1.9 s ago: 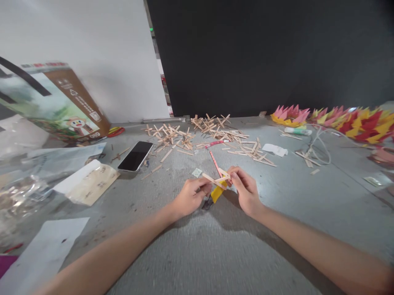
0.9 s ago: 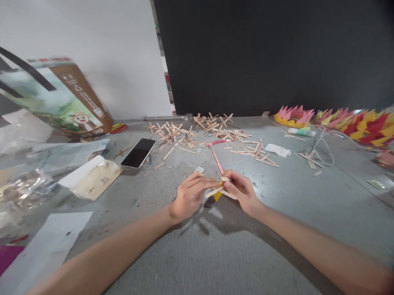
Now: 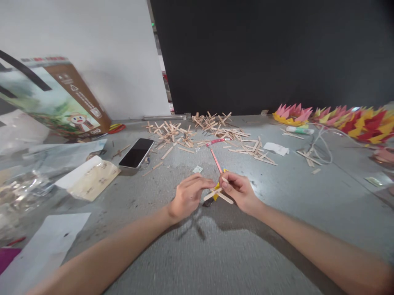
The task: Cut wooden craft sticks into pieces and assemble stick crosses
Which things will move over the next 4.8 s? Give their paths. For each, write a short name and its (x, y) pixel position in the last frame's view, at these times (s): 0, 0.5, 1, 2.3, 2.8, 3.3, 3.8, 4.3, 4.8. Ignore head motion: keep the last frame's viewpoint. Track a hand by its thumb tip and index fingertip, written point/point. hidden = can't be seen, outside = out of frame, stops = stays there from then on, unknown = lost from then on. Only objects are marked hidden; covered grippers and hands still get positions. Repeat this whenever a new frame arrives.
wooden craft stick cross: (218, 193) (221, 199) (219, 190) (205, 169) (204, 173) (205, 174) (205, 175) (205, 178) (205, 179)
left hand: (214, 188)/(224, 189) (214, 192)/(227, 195) (215, 187)/(225, 188) (210, 169)/(208, 179) (208, 166)/(203, 181) (210, 168)/(204, 182) (210, 169)/(204, 183) (210, 170)/(203, 187) (211, 172)/(205, 190)
right hand: (227, 184)/(229, 191) (225, 187)/(226, 195) (227, 181)/(227, 188) (229, 176)/(225, 177) (223, 183)/(219, 181) (223, 184)/(219, 183) (224, 183)/(219, 183) (223, 186)/(218, 186) (223, 188)/(217, 188)

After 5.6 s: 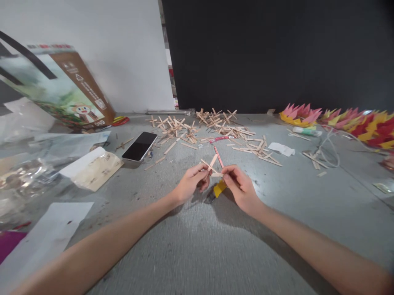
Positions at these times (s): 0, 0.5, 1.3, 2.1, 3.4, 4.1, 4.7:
wooden craft stick cross: (211, 167) (217, 169) (220, 175) (221, 177) (215, 170) stops
left hand: (217, 170)/(216, 179) (225, 176)/(225, 180) (218, 171)/(214, 163) (225, 180)/(225, 171) (218, 174)/(216, 160) (221, 177)/(222, 161) (222, 177)/(223, 164)

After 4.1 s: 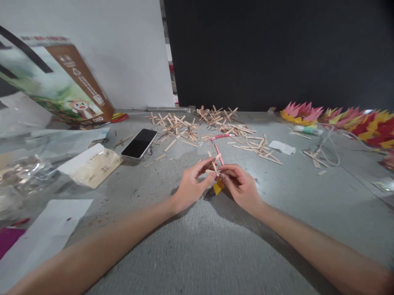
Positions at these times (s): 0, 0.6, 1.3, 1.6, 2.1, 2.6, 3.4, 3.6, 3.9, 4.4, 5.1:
wooden craft stick cross: (215, 166) (215, 166) (217, 172) (217, 170) (218, 172) stops
left hand: (222, 174)/(223, 159) (223, 175)/(224, 162) (221, 174)/(224, 172) (227, 178)/(221, 163) (229, 177)/(225, 168) (230, 179)/(225, 174) (229, 182)/(222, 173) (230, 182)/(223, 172) (235, 183)/(226, 166) (236, 184)/(226, 161) (234, 185)/(226, 160)

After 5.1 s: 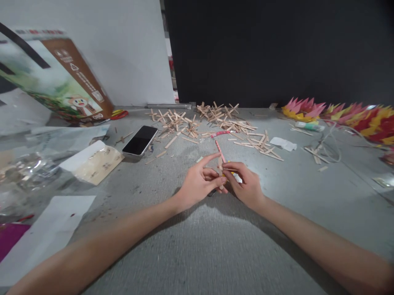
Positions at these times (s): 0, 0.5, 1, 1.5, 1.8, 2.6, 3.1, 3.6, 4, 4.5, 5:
wooden craft stick cross: (221, 170) (218, 171) (217, 171) (219, 172) (210, 163) (199, 154) (205, 154) (211, 159) (211, 161) stops
yellow utility knife: (225, 178) (225, 178) (225, 178) (225, 178) (225, 178) (229, 162) (233, 162) (229, 161) stops
left hand: (236, 181)/(227, 156) (230, 172)/(226, 159) (227, 170)/(225, 161) (230, 172)/(227, 160) (223, 168)/(211, 152) (210, 161)/(196, 149) (214, 161)/(212, 165) (220, 167)/(218, 169) (217, 169)/(216, 171) (221, 170)/(218, 164) (222, 171)/(219, 168)
right hand: (231, 174)/(228, 169) (232, 174)/(226, 172) (231, 175)/(224, 173) (233, 169)/(228, 167) (237, 165)/(241, 154) (239, 172)/(231, 166) (241, 173)/(233, 163) (239, 171)/(230, 164) (237, 176)/(228, 166) (239, 171)/(230, 165) (241, 170)/(229, 163)

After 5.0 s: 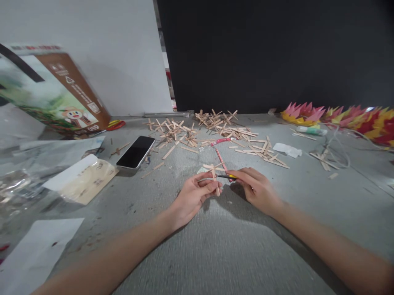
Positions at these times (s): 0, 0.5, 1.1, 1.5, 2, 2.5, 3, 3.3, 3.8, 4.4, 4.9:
wooden craft stick cross: (214, 175) (214, 176) (212, 172) (212, 176) (214, 182) (217, 183) (215, 179) stops
yellow utility knife: (230, 176) (230, 177) (244, 184) (240, 199) (245, 195) (242, 194) (241, 196) (230, 185) (225, 182) stops
right hand: (245, 181)/(232, 174) (247, 182)/(230, 173) (240, 190)/(232, 178) (236, 191)/(230, 192) (247, 184)/(236, 180) (245, 183)/(236, 178) (238, 189)/(234, 186) (232, 193)/(230, 182) (235, 187)/(223, 179) stops

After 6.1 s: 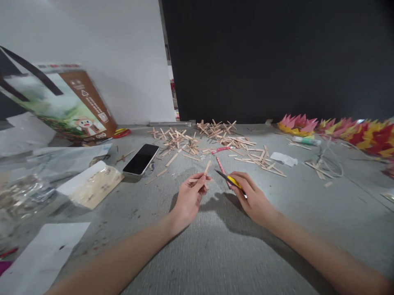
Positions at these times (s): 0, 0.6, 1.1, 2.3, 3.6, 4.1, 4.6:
yellow utility knife: (231, 180) (226, 177) (227, 181) (224, 182) stops
right hand: (241, 189)/(233, 179) (238, 192)/(230, 172) (237, 191)/(230, 183) (237, 190)/(227, 175) stops

